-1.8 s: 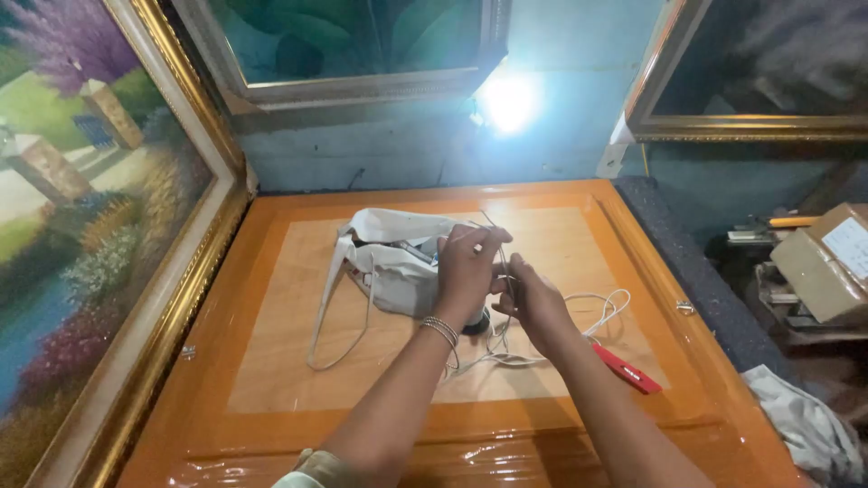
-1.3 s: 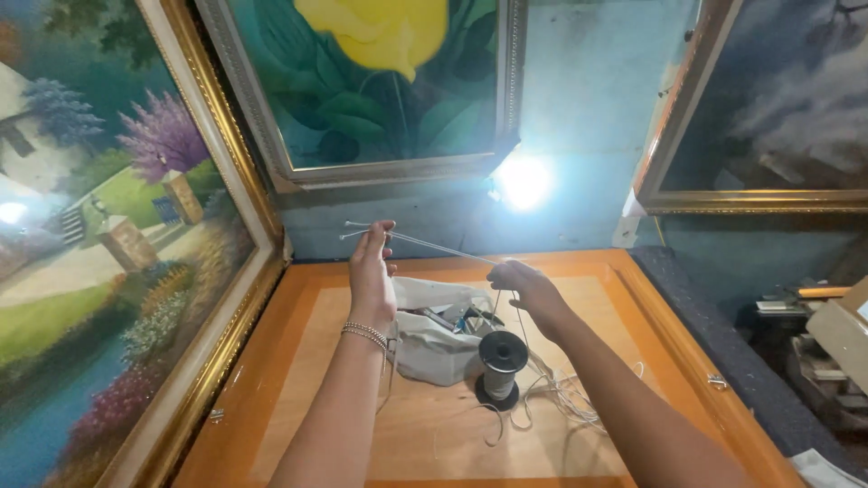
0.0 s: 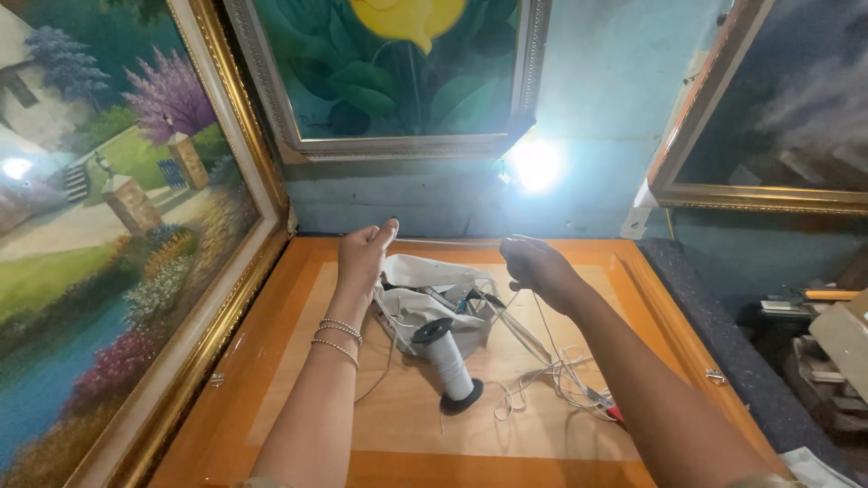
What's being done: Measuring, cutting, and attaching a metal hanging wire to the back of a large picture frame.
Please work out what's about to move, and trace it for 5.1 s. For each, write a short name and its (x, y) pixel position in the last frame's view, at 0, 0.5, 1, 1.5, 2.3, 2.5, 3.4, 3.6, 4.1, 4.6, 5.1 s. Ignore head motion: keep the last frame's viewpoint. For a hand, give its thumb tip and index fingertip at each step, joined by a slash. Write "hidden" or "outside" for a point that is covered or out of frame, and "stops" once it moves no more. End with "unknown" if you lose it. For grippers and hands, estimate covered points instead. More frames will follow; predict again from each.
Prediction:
black spool of wire: (446, 366) (384, 392) (416, 409) (524, 389) stops
length of white hanging wire: (549, 359) (505, 394) (501, 397) (559, 382) (526, 394) (508, 387) (468, 376) (446, 267) (351, 357) (369, 352) (347, 362)
left hand: (396, 225)/(383, 254) (417, 329)/(392, 344) (414, 371)/(415, 394) (389, 283)/(371, 273) (428, 284)/(400, 259) (478, 257)/(483, 300) (483, 259)/(466, 265) (389, 241)/(386, 248) (471, 254)/(472, 287) (333, 260)/(329, 278) (449, 259)/(448, 274)
right hand: (501, 242)/(506, 258) (461, 302)/(457, 314) (454, 301)/(454, 317) (495, 284)/(499, 305) (494, 291)/(495, 307) (478, 271)/(480, 288) (480, 267)/(483, 285) (514, 264)/(512, 280) (460, 262)/(462, 276) (530, 274)/(528, 286) (485, 280)/(485, 292)

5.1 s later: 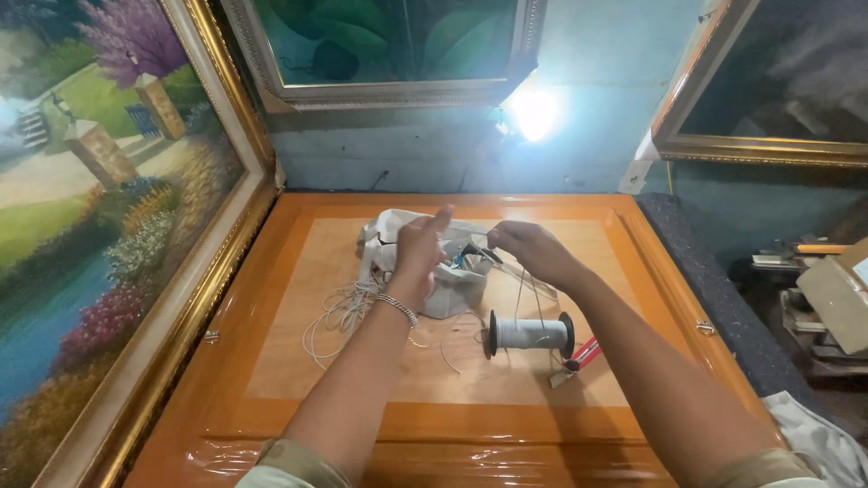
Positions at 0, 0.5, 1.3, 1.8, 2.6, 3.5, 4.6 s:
length of white hanging wire: (346, 314) (345, 325) (371, 312) (352, 318) (348, 319) (377, 307) (359, 313)
red utility knife: (579, 359) (579, 359) (533, 325) (502, 310) (506, 332) (528, 349) (528, 349)
left hand: (449, 209)/(448, 226) (400, 225)/(371, 200) (364, 226)/(366, 243) (522, 246)/(494, 252) (457, 250)/(463, 252) (361, 204)/(374, 197) (506, 290)/(499, 298)
right hand: (487, 230)/(486, 244) (503, 230)/(502, 245) (513, 250)/(510, 261) (502, 248)/(498, 243) (497, 339)/(508, 295) (518, 221)/(514, 238) (496, 295)/(498, 301)

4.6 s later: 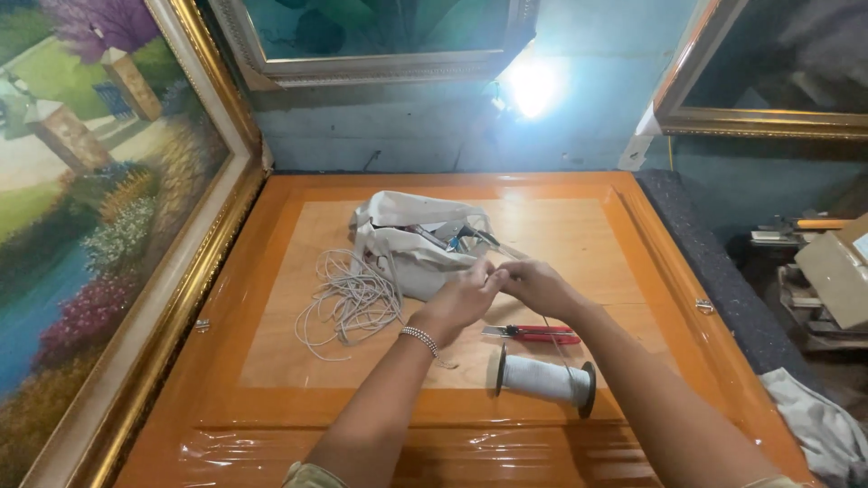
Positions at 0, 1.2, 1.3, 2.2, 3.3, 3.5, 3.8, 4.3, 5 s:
length of white hanging wire: (353, 298) (343, 298) (338, 298) (361, 304) (343, 311) (382, 305) (355, 310) (355, 308) (383, 296)
red utility knife: (538, 333) (527, 266) (502, 303) (592, 256) hidden hidden (582, 322) stops
left hand: (504, 272)/(496, 280) (449, 264)/(457, 264) (444, 257)/(461, 254) (565, 264)/(556, 285) (388, 270)/(411, 294) (338, 254)/(359, 257) (459, 247)/(466, 274) (261, 247)/(265, 264) (376, 246)/(371, 256)
right hand: (493, 277)/(495, 283) (522, 283)/(526, 273) (504, 317)/(504, 303) (580, 273)/(592, 255) (531, 245)/(520, 238) (520, 230)/(506, 225) (487, 236)/(474, 234) (612, 204)/(601, 202) (608, 210)/(603, 204)

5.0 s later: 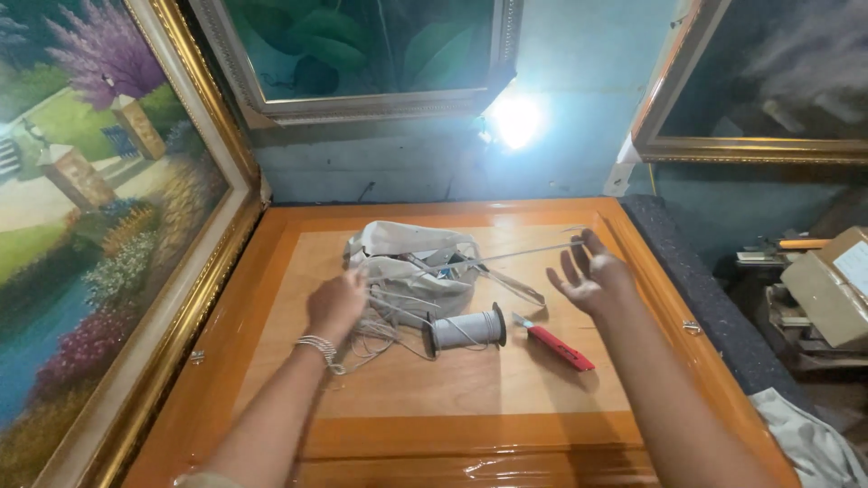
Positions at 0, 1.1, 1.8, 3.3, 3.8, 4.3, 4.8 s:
length of white hanging wire: (373, 325) (356, 340) (341, 333) (330, 326) (337, 330) (329, 327) (351, 332)
left hand: (366, 276)/(363, 286) (297, 270)/(289, 281) (468, 240)/(464, 247) (437, 242)/(450, 249) (452, 274)/(458, 288) (409, 269)/(408, 269) (492, 297)/(488, 329)
right hand: (588, 238)/(583, 232) (595, 224)/(584, 221) (489, 240)/(483, 235) (474, 260)/(470, 259) (533, 252)/(525, 246) (526, 271)/(521, 267) (503, 292)/(495, 288)

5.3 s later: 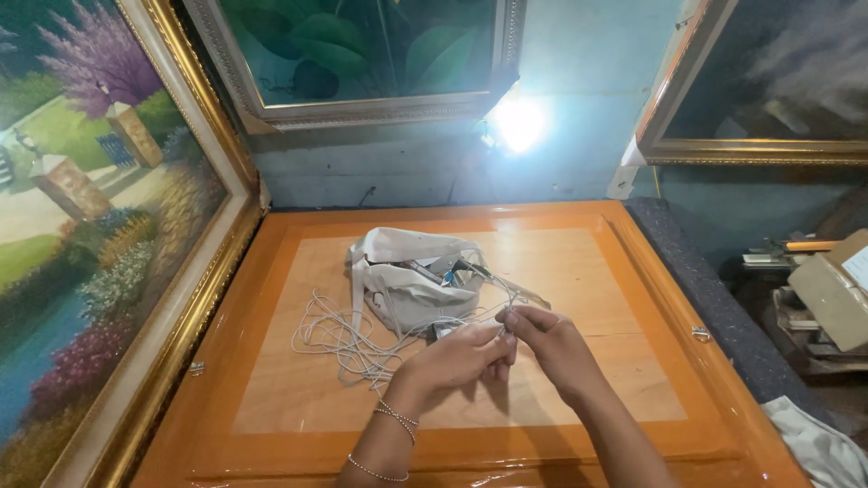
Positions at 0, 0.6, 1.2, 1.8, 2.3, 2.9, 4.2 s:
length of white hanging wire: (350, 342) (339, 324) (326, 316) (321, 310) (318, 316) (318, 319) (351, 345)
black-handled scissors: hidden hidden hidden hidden (403, 273) (392, 248) (483, 376)
left hand: (518, 334)/(508, 362) (421, 305)/(435, 323) (392, 308)/(393, 327) (389, 286)/(394, 287) (384, 303)/(380, 309) (370, 300)/(381, 309) (469, 331)/(482, 342)
right hand: (506, 315)/(496, 325) (451, 278)/(443, 272) (433, 272)/(424, 275) (400, 271)/(400, 275) (410, 273)/(400, 274) (390, 233)/(401, 243) (471, 395)/(471, 401)

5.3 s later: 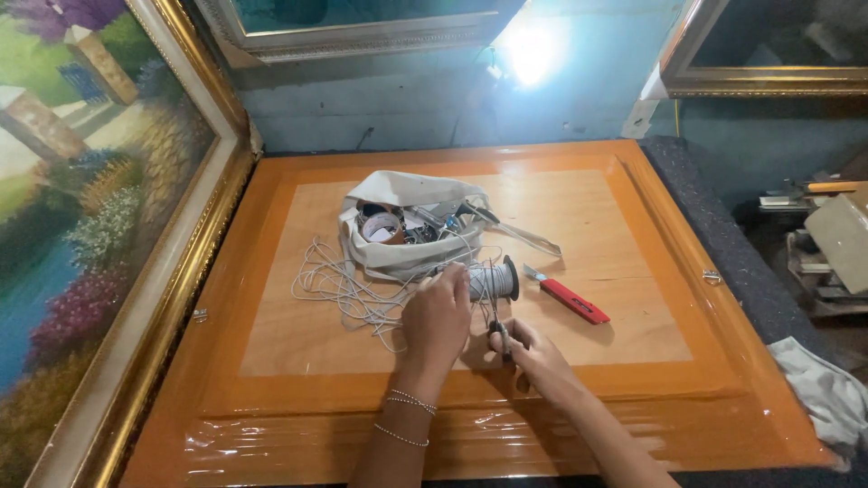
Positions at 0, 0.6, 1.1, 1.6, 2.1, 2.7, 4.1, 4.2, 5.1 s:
black-handled scissors: (498, 325) (510, 316) (510, 315) (512, 313) (511, 317) (510, 315) (510, 336) stops
left hand: (464, 276)/(468, 276) (481, 290)/(486, 287) (483, 292)/(488, 286) (486, 295)/(491, 288) (499, 291)/(498, 286) (493, 289)/(497, 284) (492, 303)/(497, 297) stops
right hand: (498, 331)/(494, 346) (502, 322)/(511, 339) (503, 324)/(507, 339) (507, 321)/(509, 336) (504, 326)/(502, 338) (502, 317)/(502, 336) (501, 351)/(509, 342) stops

